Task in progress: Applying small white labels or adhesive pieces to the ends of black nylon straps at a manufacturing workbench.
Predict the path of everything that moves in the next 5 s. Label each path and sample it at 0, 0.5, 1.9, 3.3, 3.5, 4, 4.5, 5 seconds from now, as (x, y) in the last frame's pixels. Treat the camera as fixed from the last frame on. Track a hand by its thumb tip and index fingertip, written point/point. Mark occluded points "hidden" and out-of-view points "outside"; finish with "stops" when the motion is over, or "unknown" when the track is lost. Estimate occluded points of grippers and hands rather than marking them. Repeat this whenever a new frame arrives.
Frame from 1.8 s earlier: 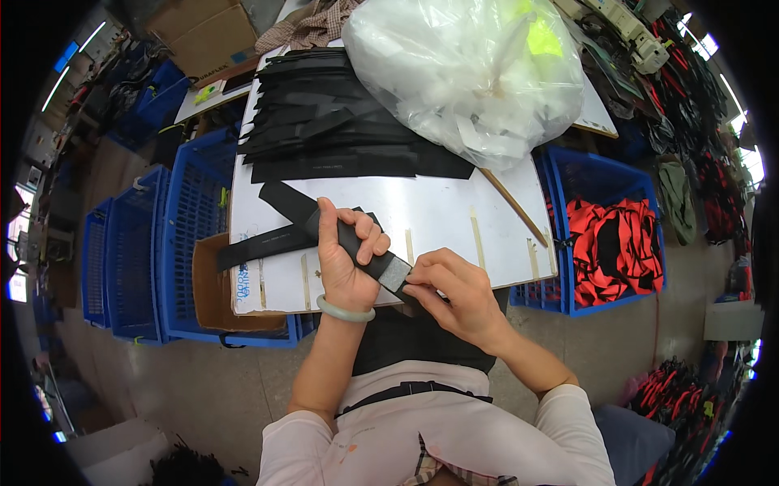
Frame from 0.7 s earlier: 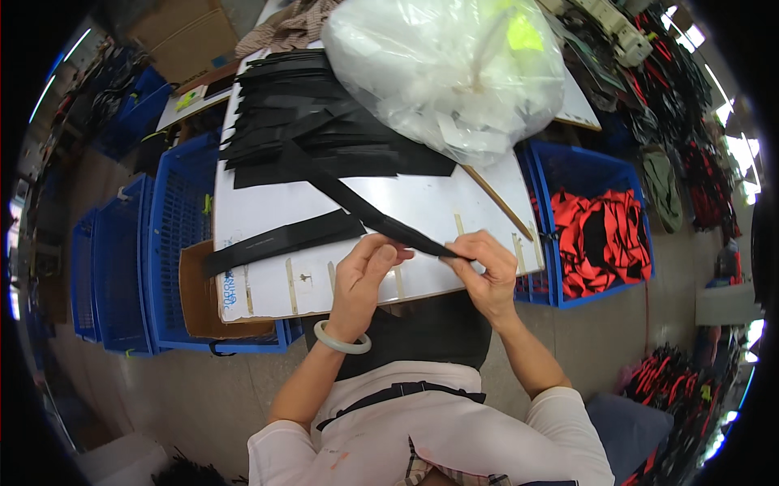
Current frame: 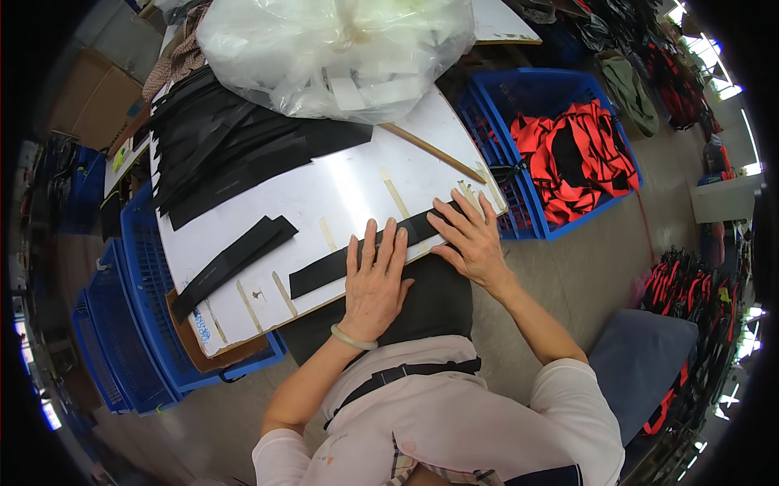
black nylon strap: (375, 249) (384, 243) (378, 248) (380, 247) (375, 250) (369, 267) (223, 269) (222, 272)
left hand: (407, 285)/(405, 234) (400, 280)/(407, 237) (404, 268)/(415, 237) (413, 268)/(417, 239) (416, 267)/(417, 232) (418, 268)/(426, 244) (245, 274)/(235, 254) (247, 262)/(235, 241)
right hand: (435, 249)/(433, 219) (435, 257)/(431, 237) (438, 252)/(431, 236) (426, 216)/(420, 200) (331, 275)/(316, 259) (328, 232)/(323, 220) (325, 170)/(322, 161) (235, 113)/(230, 108)

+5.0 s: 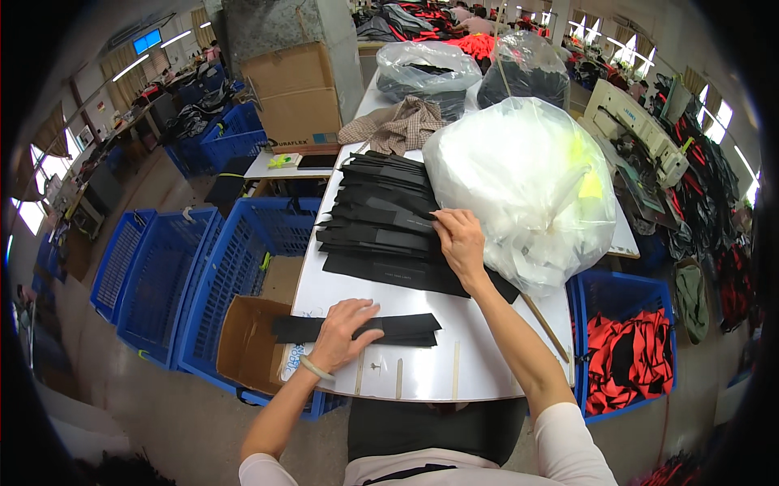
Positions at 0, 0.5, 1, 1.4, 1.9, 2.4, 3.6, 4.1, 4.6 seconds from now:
black nylon strap: (399, 217) (426, 282) (439, 308) (438, 326) (445, 331) (441, 313) (416, 314) (438, 318) (440, 324)
small translucent white plastic piece: hidden hidden hidden hidden hidden hidden hidden (492, 298) (467, 328)
left hand: (379, 336)/(381, 315) (436, 283)/(440, 270) (464, 302)/(469, 300) (439, 290)/(455, 298) (426, 283)/(448, 304) (424, 269)/(449, 285) (416, 278)/(422, 311) (470, 319)/(467, 305) (477, 331)/(477, 328)
right hand: (437, 224)/(436, 218) (447, 323)/(457, 319) (463, 342)/(466, 350) (456, 355)/(457, 355) (467, 351)/(475, 340) (459, 359)/(478, 332) (500, 312)/(507, 303) (504, 314)/(509, 308) (479, 348)/(485, 348)

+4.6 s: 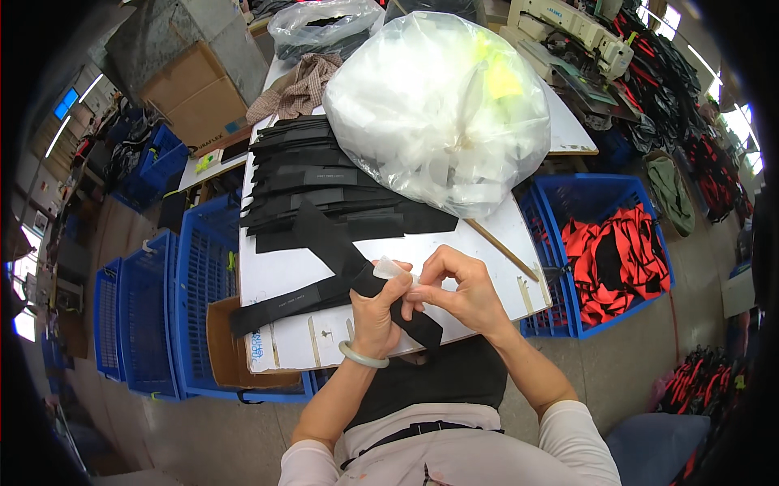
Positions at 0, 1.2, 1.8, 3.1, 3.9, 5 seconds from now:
black nylon strap: (365, 277) (355, 290) (356, 290) (349, 291) (344, 289) (359, 290)
small translucent white plastic piece: (394, 273) (394, 318) (410, 319) (383, 312) (371, 310) hidden
left hand: (406, 275)/(407, 270) (304, 249)/(335, 269) (318, 256)/(350, 275) (311, 254)/(338, 274) (315, 251)/(335, 270) (370, 287)/(409, 297)
right hand: (414, 292)/(422, 291) (413, 333)/(426, 327) (393, 314)/(410, 307) (398, 318)/(390, 307) (385, 336)/(383, 311) (436, 351)/(442, 341)

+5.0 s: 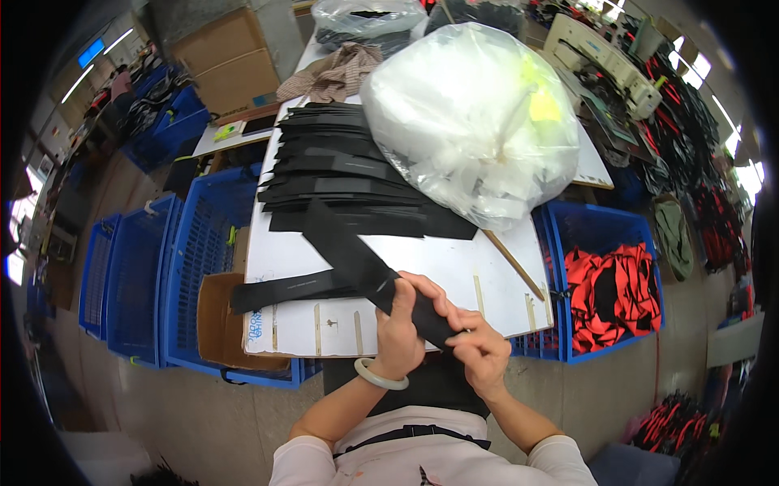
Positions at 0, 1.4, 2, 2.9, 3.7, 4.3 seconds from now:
black nylon strap: (380, 283) (449, 320) stops
left hand: (397, 281)/(431, 296) (451, 352)/(470, 326) (453, 351)/(471, 324) (463, 352)/(473, 323) (471, 350)/(479, 323) (474, 354)/(480, 324)
right hand: (445, 353)/(452, 344) (490, 345)/(494, 326) (489, 343)/(493, 326) (494, 342)/(497, 326) (394, 335)/(391, 321) (382, 335)/(387, 327)

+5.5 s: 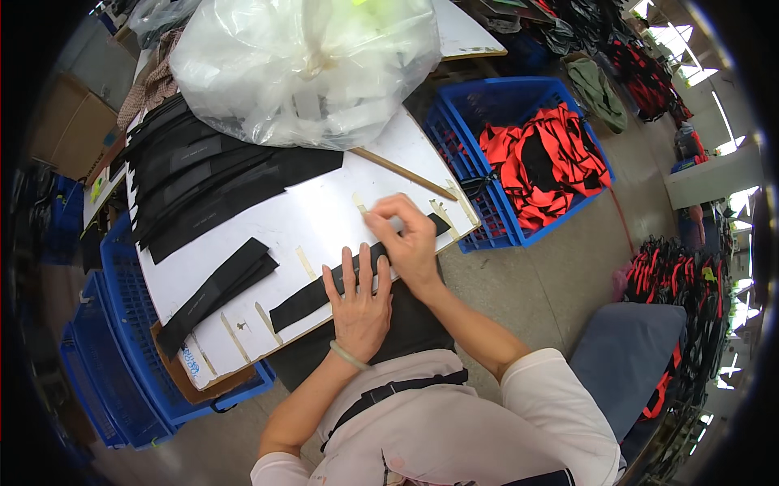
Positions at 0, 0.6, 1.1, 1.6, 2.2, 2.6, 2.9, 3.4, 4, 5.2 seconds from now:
black nylon strap: (358, 270) (359, 286) (212, 290) (204, 288) stops
black nylon strap: (213, 214) (213, 214) (212, 210) (214, 247) (280, 270) (272, 256) (275, 243) (264, 241) (275, 285) (271, 259)
left hand: (386, 298)/(383, 264) (379, 290)/(390, 267) (233, 295)/(222, 275) (216, 276)/(211, 249) (272, 268)/(290, 240) (256, 237)/(282, 237) (246, 227)/(273, 223) (266, 212)/(280, 231) (277, 261)/(289, 281) (310, 252)/(309, 231)
right hand: (372, 220)/(373, 218) (441, 209)/(438, 203) (265, 201)/(251, 181) (276, 230)/(268, 227) (326, 287)/(338, 284) (332, 278)/(330, 275) (330, 267)/(330, 247) (320, 268)/(323, 248) (314, 108)/(323, 105) (315, 236)/(316, 230)

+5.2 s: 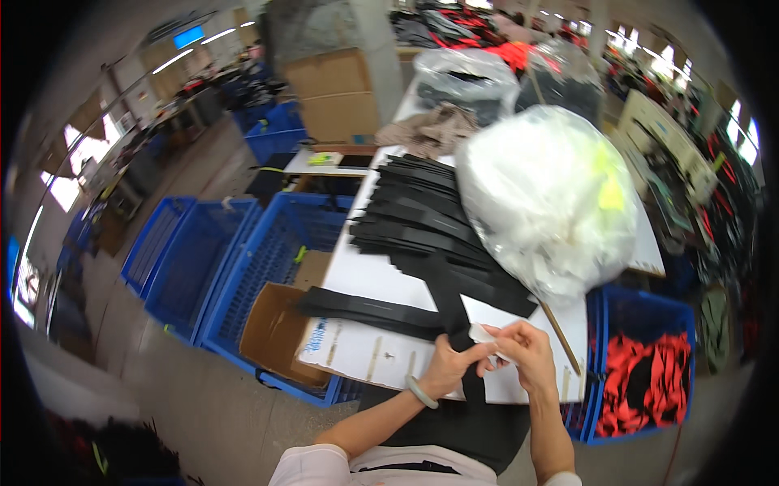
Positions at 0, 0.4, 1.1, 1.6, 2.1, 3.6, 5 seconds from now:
black nylon strap: (460, 334) (457, 326) (435, 329) (436, 334) (439, 335) (440, 336) (450, 331)
small translucent white plastic piece: (486, 339) (482, 335) (467, 369) (469, 372) (474, 368) hidden hidden
left hand: (492, 347)/(496, 335) (488, 340)/(492, 337) (425, 285)/(436, 309) (420, 288)/(434, 312) (416, 291)/(434, 313) (428, 294)/(444, 318) (436, 302)/(476, 315)
right hand: (500, 340)/(500, 337) (486, 358)/(498, 346) (473, 382)/(488, 375) (474, 386)/(492, 381) (475, 380)/(493, 375) (452, 389)/(460, 369) (498, 382)/(508, 365)

